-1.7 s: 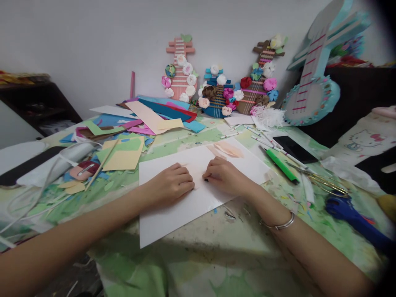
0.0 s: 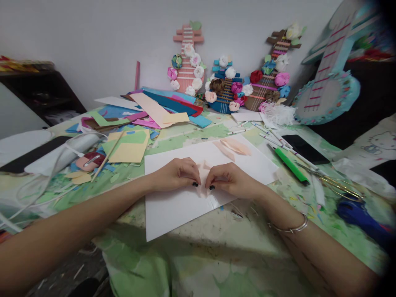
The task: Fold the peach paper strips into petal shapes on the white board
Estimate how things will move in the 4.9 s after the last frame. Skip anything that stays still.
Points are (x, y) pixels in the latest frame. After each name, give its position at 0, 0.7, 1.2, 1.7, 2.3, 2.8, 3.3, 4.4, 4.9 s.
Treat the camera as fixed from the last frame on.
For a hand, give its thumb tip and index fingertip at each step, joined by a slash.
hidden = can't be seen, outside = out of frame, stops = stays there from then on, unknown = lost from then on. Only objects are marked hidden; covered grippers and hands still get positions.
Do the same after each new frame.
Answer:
left hand: (199, 183)/(201, 187) (200, 180)/(201, 181) (200, 182)/(201, 181) (199, 180)/(201, 179) (203, 184)/(203, 192) (198, 204)/(207, 192) (196, 211)/(210, 192) (206, 230)/(211, 197) (204, 230)/(212, 196)
right hand: (213, 185)/(207, 191) (211, 184)/(206, 181) (212, 184)/(207, 183) (212, 184)/(206, 185) (214, 184)/(206, 186) (212, 184)/(205, 183) (211, 183)/(206, 180) (225, 179)/(219, 176) (223, 180)/(215, 180)

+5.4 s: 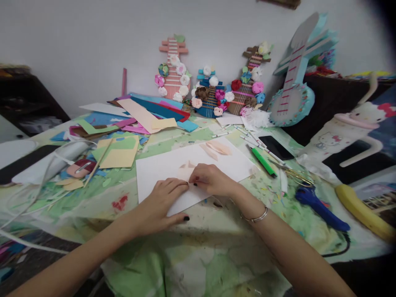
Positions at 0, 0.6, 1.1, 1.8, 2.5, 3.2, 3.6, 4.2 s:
peach crepe paper piece: (187, 175) (191, 175) (191, 175) (186, 176) (193, 168) (192, 159) (192, 156) (192, 160)
left hand: (187, 215)/(193, 190) (185, 180)/(185, 180) (184, 179)/(184, 180) (174, 175)/(178, 174) (179, 174)/(183, 172) (185, 165)/(188, 167) (184, 163)/(186, 166) (184, 169)/(186, 163)
right hand: (201, 182)/(192, 186) (193, 204)/(186, 187) (193, 205)/(186, 192) (193, 204)/(186, 194) (208, 179)/(203, 177) (200, 168)/(196, 164) (201, 164)/(197, 165) (203, 162)/(199, 164)

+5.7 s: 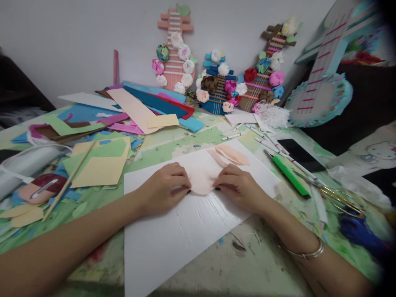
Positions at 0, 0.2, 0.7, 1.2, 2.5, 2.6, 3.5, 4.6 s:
left hand: (187, 186)/(192, 191) (190, 186)/(194, 190) (186, 185)/(189, 189) (187, 184)/(186, 188) (189, 197)/(200, 191) (188, 196)/(197, 192) (190, 198)/(196, 195) (187, 192)/(186, 194)
right hand: (219, 184)/(214, 187) (217, 186)/(213, 187) (218, 188)/(216, 189) (218, 187)/(217, 189) (215, 196)/(205, 192) (215, 195)/(207, 193) (215, 197)/(206, 195) (221, 200)/(220, 205)

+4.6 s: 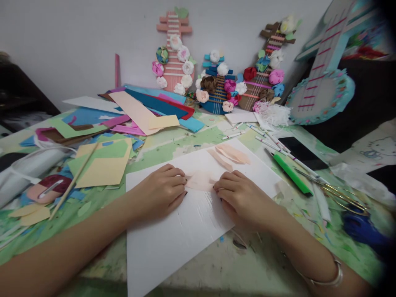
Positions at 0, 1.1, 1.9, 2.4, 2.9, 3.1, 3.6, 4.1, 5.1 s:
peach crepe paper piece: (200, 181) (201, 183) (207, 180) (201, 189) (203, 190) (203, 187) (203, 187) (200, 183) (200, 182)
left hand: (187, 191)/(186, 193) (201, 208)/(207, 209) (198, 188)/(204, 191) (187, 174)/(196, 169) (192, 194)/(196, 193) (190, 189)/(203, 182) (188, 186)/(190, 191) (186, 184)/(190, 189) (185, 187)/(187, 190)
right hand: (221, 198)/(221, 204) (221, 185)/(204, 178) (224, 184)/(209, 171) (220, 180)/(211, 179) (215, 195)/(207, 197) (215, 192)/(207, 193) (222, 188)/(207, 176) (220, 183)/(212, 177) (215, 185)/(213, 187)

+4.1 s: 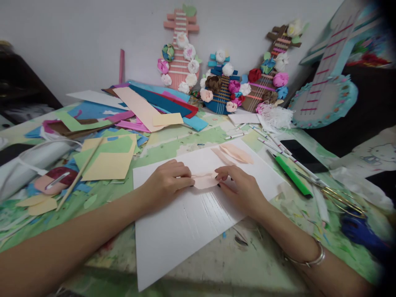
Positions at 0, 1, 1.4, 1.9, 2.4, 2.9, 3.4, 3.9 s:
left hand: (191, 181)/(195, 186) (189, 184)/(191, 187) (190, 185)/(191, 188) (196, 182)/(194, 186) (193, 184)/(192, 190) (193, 185)/(190, 191) (192, 185)/(193, 184) (197, 192)/(198, 192)
right hand: (223, 182)/(217, 175) (219, 183)/(217, 186) (219, 183)/(218, 186) (219, 184)/(219, 188) (219, 187)/(220, 190) (220, 187)/(220, 190) (220, 187)/(216, 185) (220, 193)/(210, 197)

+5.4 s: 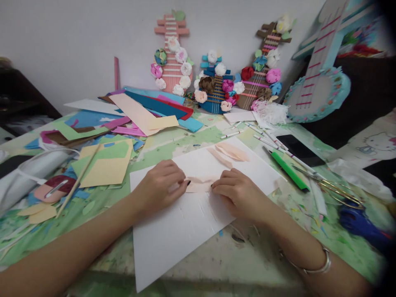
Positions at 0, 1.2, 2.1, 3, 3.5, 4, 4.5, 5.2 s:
peach crepe paper piece: (199, 186) (203, 188) (203, 186) (204, 181) (203, 185) (202, 186) (201, 182) (203, 177)
left hand: (187, 182)/(186, 186) (199, 187)/(200, 185) (201, 183)/(197, 181) (194, 182)/(199, 174) (188, 186)/(193, 181) (186, 189)/(192, 184) (198, 180)/(190, 174) (191, 172)/(192, 170)
right hand: (223, 191)/(215, 198) (210, 189)/(206, 173) (208, 185)/(214, 178) (216, 182)/(210, 175) (218, 186)/(217, 183) (218, 186)/(216, 183) (208, 186)/(211, 176) (212, 177)/(214, 172)

